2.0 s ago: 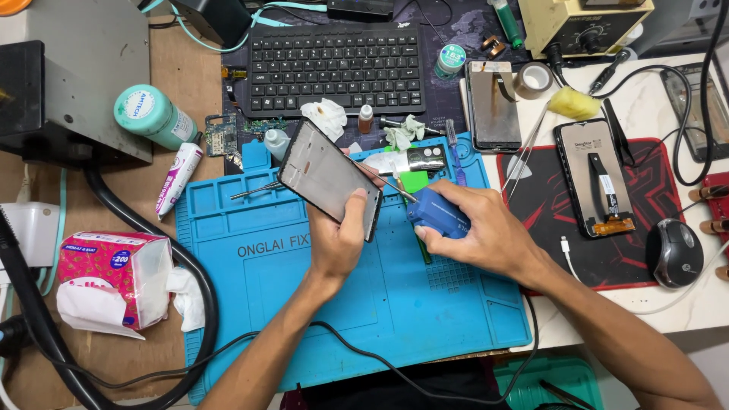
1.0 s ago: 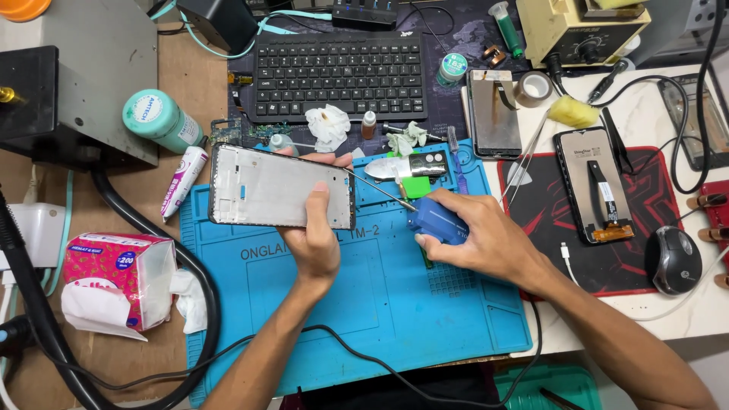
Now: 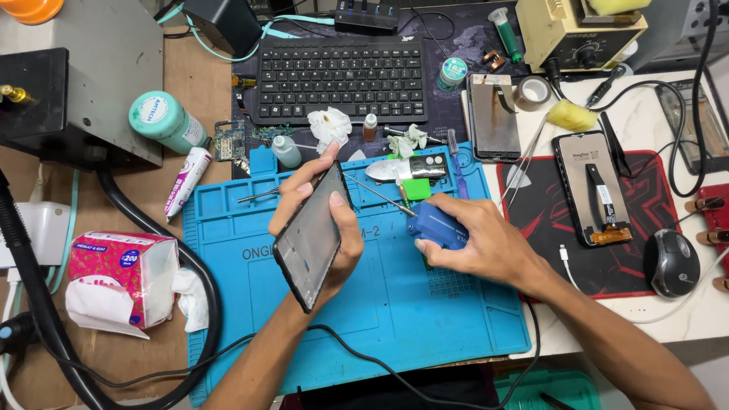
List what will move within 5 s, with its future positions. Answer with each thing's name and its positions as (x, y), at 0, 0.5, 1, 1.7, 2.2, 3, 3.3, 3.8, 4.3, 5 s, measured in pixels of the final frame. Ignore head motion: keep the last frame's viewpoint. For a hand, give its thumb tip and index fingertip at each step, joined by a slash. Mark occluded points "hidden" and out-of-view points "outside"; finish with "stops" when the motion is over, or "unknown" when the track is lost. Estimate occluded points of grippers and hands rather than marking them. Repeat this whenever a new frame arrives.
phone frame with gray inner plate: (312, 236) (308, 226) (305, 200) (336, 189) (347, 190) (374, 207) (378, 209) (375, 208) (367, 200) (360, 195)
blue rotary tool with metal rod: (437, 225) (438, 221) (437, 221) (439, 219) (442, 217) (444, 215) (444, 215) (443, 216) (445, 210) (447, 211)
left hand: (336, 189)/(311, 185) (339, 186)/(311, 181) (339, 181)/(323, 163) (360, 190)/(353, 164) (371, 201)/(377, 184) (407, 226)/(407, 211) (400, 232)/(400, 219) (399, 233)/(398, 224) (391, 219)/(392, 218) (375, 212)/(387, 212)
right hand: (418, 248)/(417, 215) (421, 242)/(421, 211) (419, 244)/(419, 211) (421, 241)/(421, 209) (424, 235)/(425, 203) (427, 229)/(430, 200) (425, 235)/(426, 203) (426, 234)/(425, 203) (428, 226)/(432, 198) (429, 227)/(433, 201)

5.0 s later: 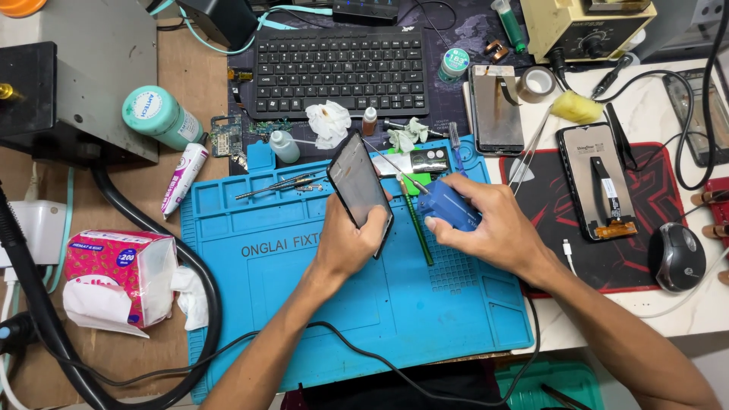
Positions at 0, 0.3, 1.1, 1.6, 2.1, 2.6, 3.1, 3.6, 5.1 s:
phone frame with gray inner plate: (360, 191) (349, 187) (333, 185) (326, 187) (326, 187) (326, 187) (317, 187) (306, 196) (278, 209)
blue rotary tool with metal rod: (449, 206) (445, 211) (441, 218) (440, 218) stops
left hand: (375, 208)/(388, 209) (370, 202)/(385, 189) (358, 196)/(352, 165) (353, 199)/(342, 170) (356, 193)/(353, 172) (356, 192)/(357, 167) (352, 186)/(341, 159) (337, 184)/(320, 163) (321, 178)/(297, 161)
right hand: (430, 223)/(434, 196) (428, 229)/(428, 199) (424, 237)/(423, 206) (421, 242)/(421, 208) (421, 243)/(421, 207) (420, 243)/(421, 206) (420, 244)/(419, 208) stops

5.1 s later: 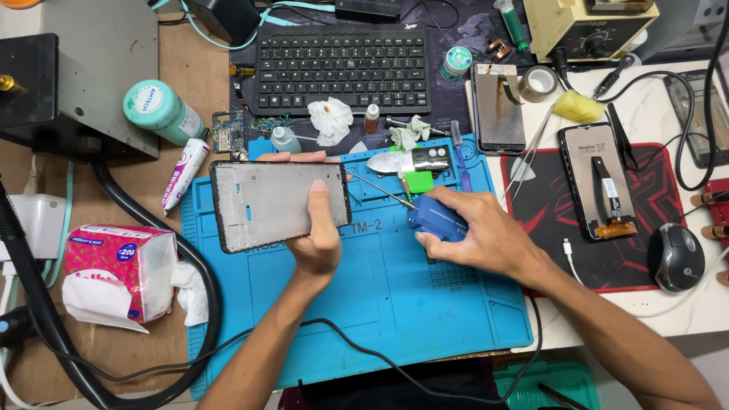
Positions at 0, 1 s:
phone frame with gray inner plate: (280, 204) (334, 176)
left hand: (324, 174)/(300, 156) (350, 173)/(348, 149)

